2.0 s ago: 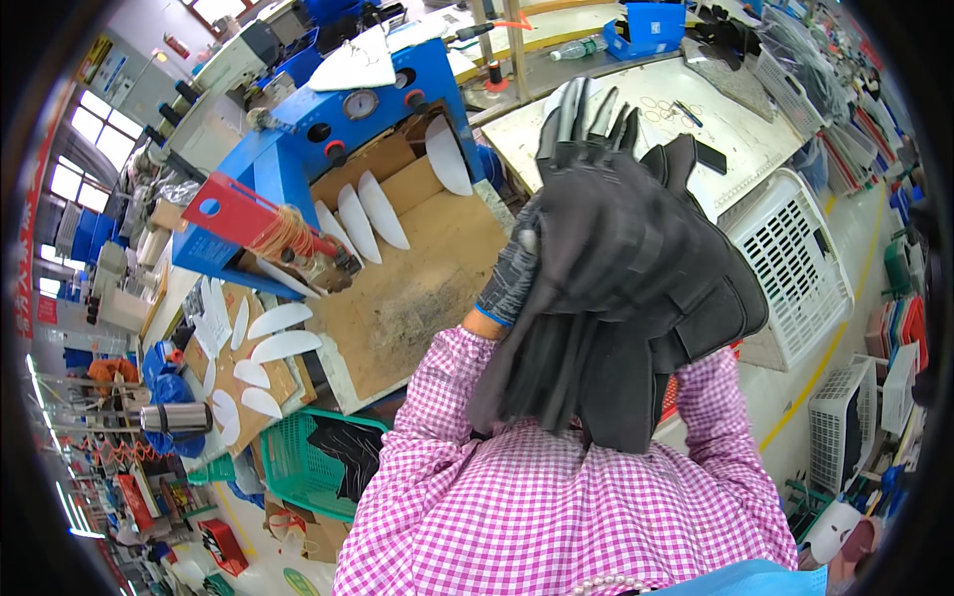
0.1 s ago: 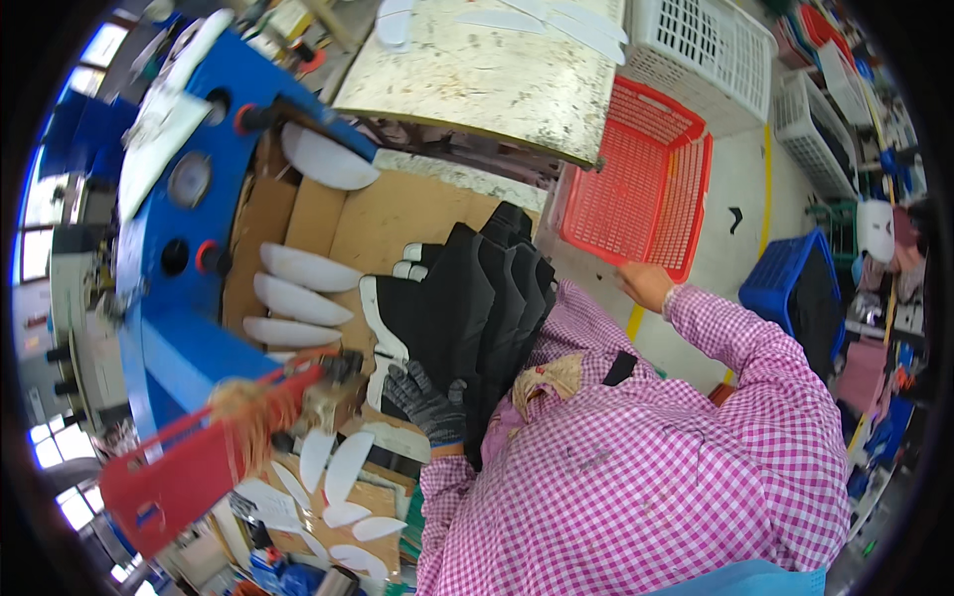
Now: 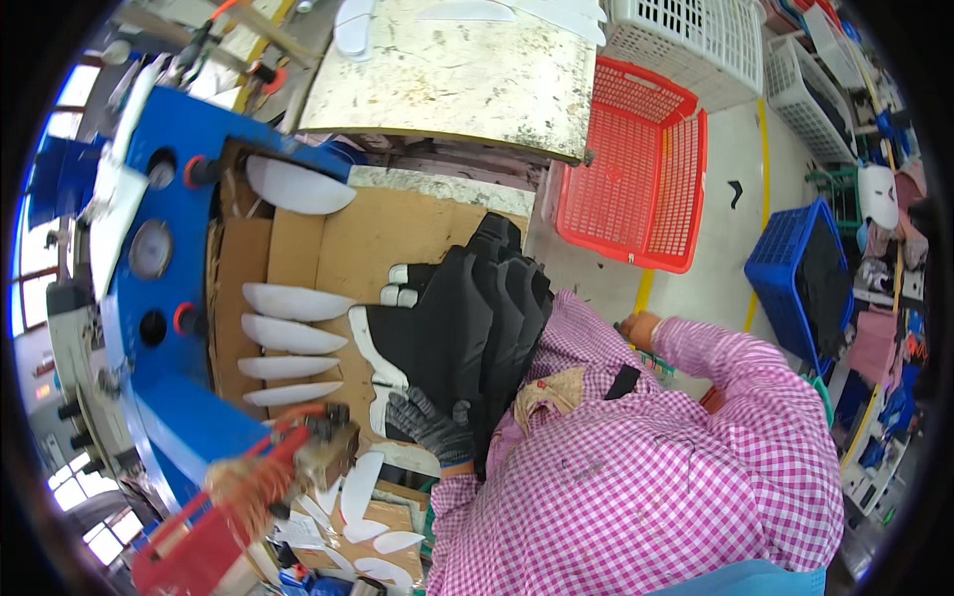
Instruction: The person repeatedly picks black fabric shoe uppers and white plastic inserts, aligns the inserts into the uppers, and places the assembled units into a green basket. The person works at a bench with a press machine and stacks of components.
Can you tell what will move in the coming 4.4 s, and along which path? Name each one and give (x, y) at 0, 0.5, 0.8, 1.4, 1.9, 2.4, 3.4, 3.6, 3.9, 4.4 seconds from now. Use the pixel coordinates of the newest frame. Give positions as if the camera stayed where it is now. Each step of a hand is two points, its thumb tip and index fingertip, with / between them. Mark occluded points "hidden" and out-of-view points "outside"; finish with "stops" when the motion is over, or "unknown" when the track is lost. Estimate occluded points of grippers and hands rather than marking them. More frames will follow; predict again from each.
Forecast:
stack of black shoe uppers: (459, 331) (462, 331) (464, 331) (467, 332) (453, 343) (463, 352) (474, 388) stops
black shoe upper with white collar: (432, 331) (437, 335) (440, 338) (446, 344) (449, 351) (464, 360) (427, 404) (417, 405) (395, 401) (364, 399)
right hand: (630, 334)/(625, 327) (547, 308)/(550, 304) (565, 301)/(569, 299) (605, 277)/(612, 272) (431, 285)/(410, 265) (482, 316)/(445, 260) (424, 326)/(406, 306) (417, 329)/(401, 305) (417, 309)/(386, 281) (383, 268)/(361, 250)

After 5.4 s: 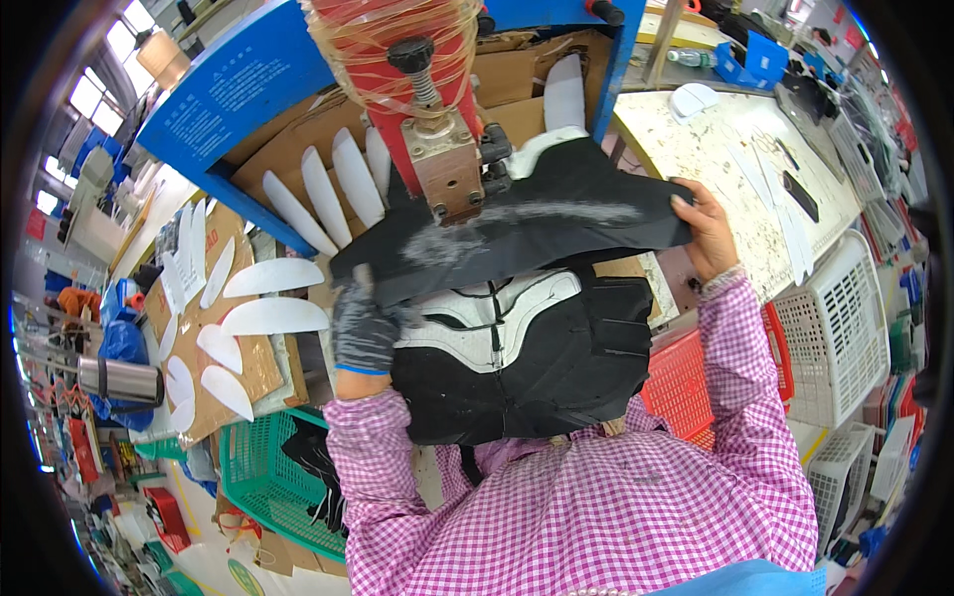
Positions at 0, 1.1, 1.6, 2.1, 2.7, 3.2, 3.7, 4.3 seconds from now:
black shoe upper with white collar: (514, 223) (485, 245) (455, 238) (434, 288) (503, 320) (493, 328) stops
white curved plastic insert: (563, 94) (563, 94) (563, 94) (563, 94) (563, 94) (567, 108) (650, 284) (630, 504)
left hand: (353, 270)/(370, 266) (358, 305)/(364, 298) (339, 300)/(350, 299) (305, 366)/(316, 353) (394, 396)/(378, 380) (293, 414)/(305, 393) (543, 256)/(521, 222) (562, 420)/(578, 340)
right hand: (669, 199)/(665, 180) (652, 197)/(646, 178) (630, 169)/(623, 149) (601, 213)/(596, 191) (604, 186)/(602, 178) (582, 161)/(589, 162) (689, 324)/(694, 315) (648, 378)/(639, 373)

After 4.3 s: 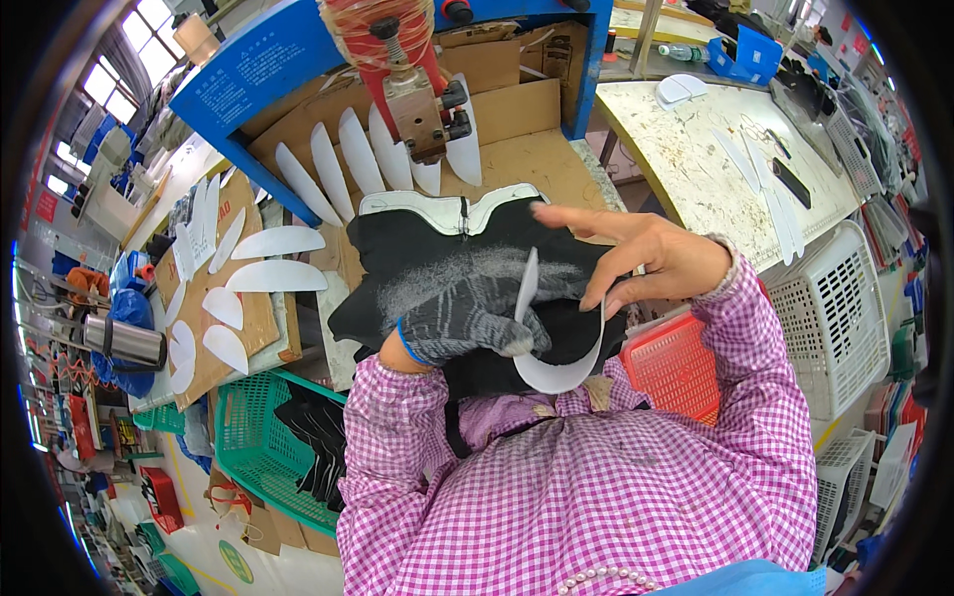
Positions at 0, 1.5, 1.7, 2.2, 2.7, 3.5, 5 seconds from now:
black shoe upper with white collar: (462, 268) (446, 230) (449, 221) (456, 221) (407, 220) (404, 220) (393, 243)
white curved plastic insert: (555, 370) (544, 268) (547, 271) (563, 252) (417, 300) (381, 304) (411, 282)
left hand: (520, 343)/(544, 280) (455, 295)/(459, 277) (488, 278)/(460, 255) (479, 269)/(448, 241) (470, 316)/(431, 282) (472, 314)/(435, 285) (362, 285)/(361, 271)
right hand: (608, 311)/(596, 301) (589, 280)/(585, 274) (590, 279)/(585, 275) (610, 254)/(602, 244) (531, 296)/(526, 278) (502, 319)/(493, 298) (549, 333)/(530, 267)

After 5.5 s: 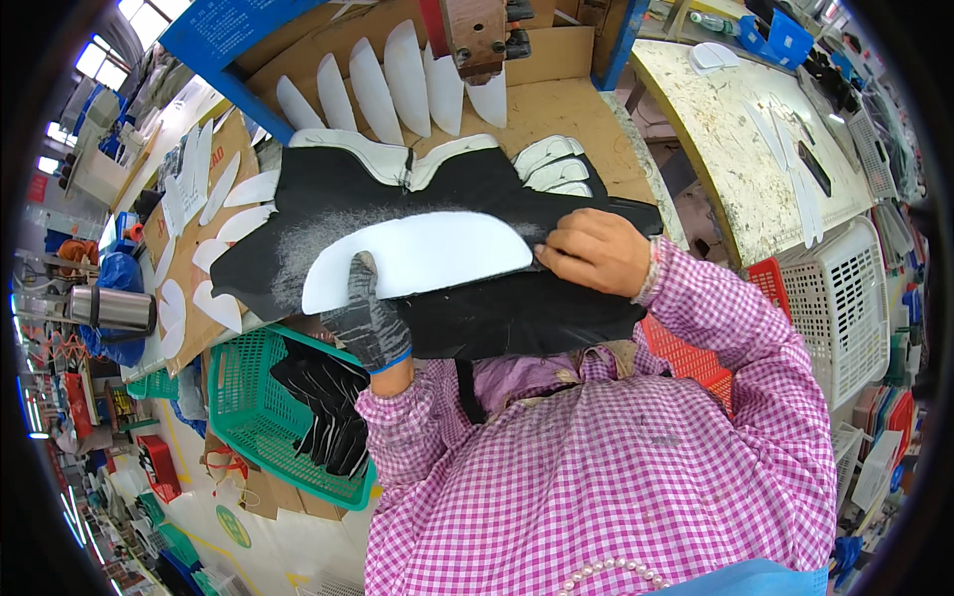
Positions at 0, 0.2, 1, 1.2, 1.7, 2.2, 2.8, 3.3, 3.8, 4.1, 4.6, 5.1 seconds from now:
black shoe upper with white collar: (402, 209) (417, 218) (417, 239) (415, 240) (452, 208) (381, 247) (284, 284) (239, 294) (258, 286) (265, 285) (269, 297) (329, 486)
white curved plastic insert: (422, 256) (428, 265) (429, 277) (423, 279) (407, 283) (387, 289) (319, 317) (292, 292) (289, 308) (301, 302) (308, 322) hidden
left hand: (361, 256)/(359, 250) (373, 265)/(366, 262) (410, 287)/(399, 281) (388, 287)/(389, 281) (445, 276)/(421, 225) (326, 296)/(316, 288) (277, 371)/(287, 353) (285, 396)/(290, 372) (261, 372)/(270, 352) (300, 352)/(295, 340) (301, 451)/(301, 439) (298, 522)/(288, 492)
right hand: (557, 265)/(541, 251) (560, 276)/(542, 267) (453, 314)/(428, 264) (453, 320)/(432, 267) (486, 329)/(474, 305) (488, 325)/(466, 301) (345, 324)/(331, 269) (302, 233)/(305, 215) (288, 284)/(299, 251) (294, 306)/(297, 287) (307, 306)/(292, 290) (335, 428)/(303, 472)

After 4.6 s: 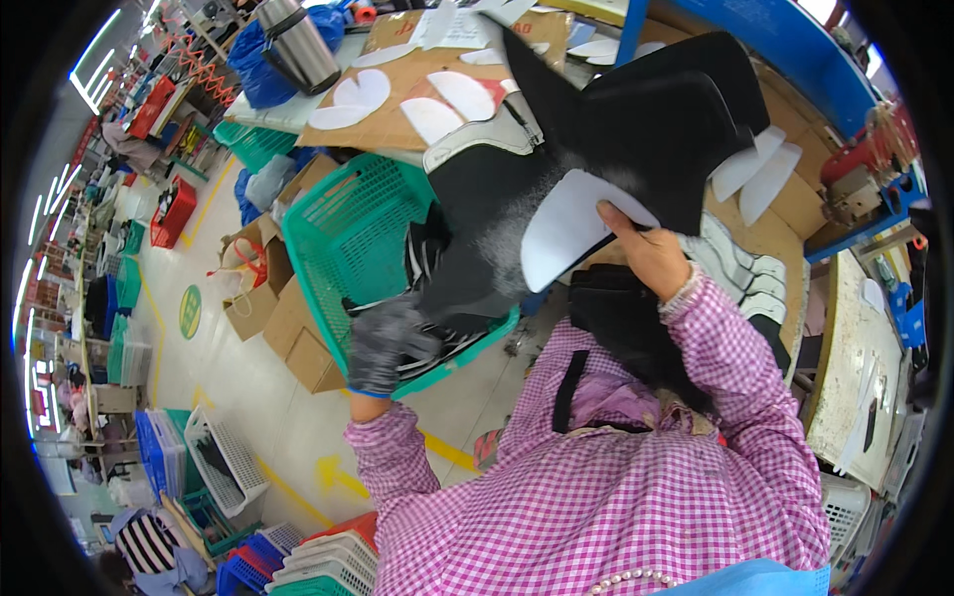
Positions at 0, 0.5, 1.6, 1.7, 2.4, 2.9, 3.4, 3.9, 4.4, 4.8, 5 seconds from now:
black shoe upper with white collar: (559, 171) (417, 369) (465, 300) (479, 293) hidden hidden hidden hidden hidden hidden hidden
black shoe upper with white collar: hidden hidden (647, 335) (649, 338) (672, 360) (678, 281) (698, 240) (687, 215) (669, 191) (749, 263) (764, 269)
left hand: (415, 315)/(412, 304) (327, 374)/(335, 337) (448, 303)/(456, 280) (469, 310)/(479, 285) (551, 299)/(537, 250) (668, 288)/(673, 281) (646, 206)/(665, 202) (645, 201)/(645, 186) (599, 183)/(588, 166) (706, 184)/(705, 184) (720, 190)/(717, 190)
right hand: (596, 212)/(591, 189) (498, 324)/(434, 338) (715, 330)/(731, 310) (721, 338)/(737, 318) (803, 300)/(794, 282) (763, 242)/(769, 225) (816, 319)/(785, 297) (812, 304)/(803, 280) (809, 233)/(799, 231) (854, 338)/(851, 325) (858, 351)/(858, 335)

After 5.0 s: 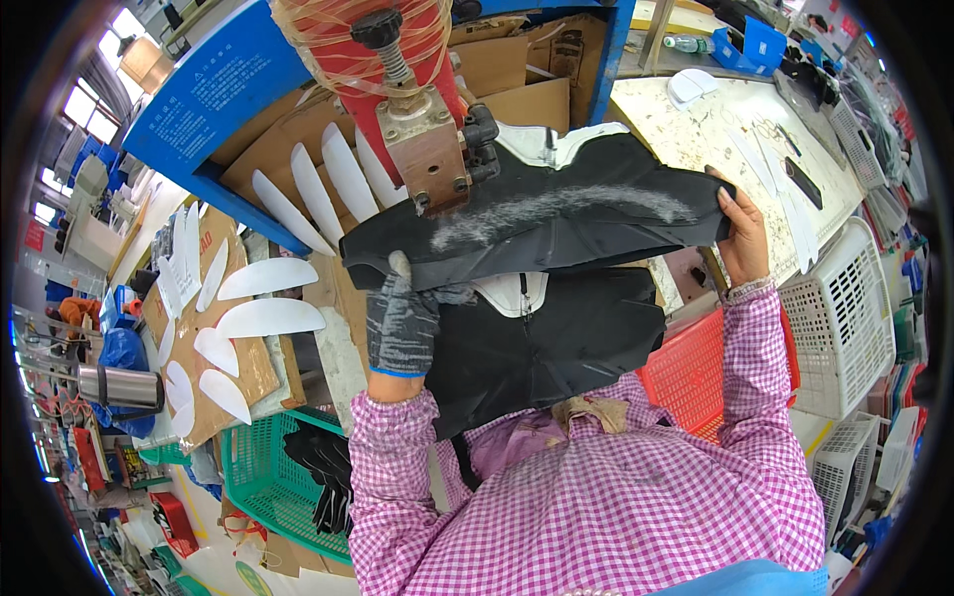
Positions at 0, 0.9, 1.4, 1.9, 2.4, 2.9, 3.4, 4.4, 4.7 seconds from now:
black shoe upper with white collar: (544, 212) (434, 240) (370, 232) (485, 248) (528, 226) (488, 341) (484, 333) stops
white curved plastic insert: (466, 158) (466, 158) (466, 158) (466, 158) (466, 158) (466, 158) (520, 127) (468, 424) (487, 479)
left hand: (386, 259)/(401, 241) (298, 319)/(300, 298) (244, 328)/(257, 309) (335, 322)/(340, 297) (379, 292)/(378, 268) (333, 403)/(343, 386) (308, 404)/(311, 370) (446, 377)/(446, 321) (473, 421)/(486, 351)
right hand: (713, 190)/(700, 170) (620, 176)/(605, 157) (557, 139)/(538, 121) (668, 193)/(654, 171) (711, 218)/(702, 192) (520, 182)/(517, 171) (538, 153)/(543, 149) (593, 413)/(560, 363) (583, 440)/(524, 388)

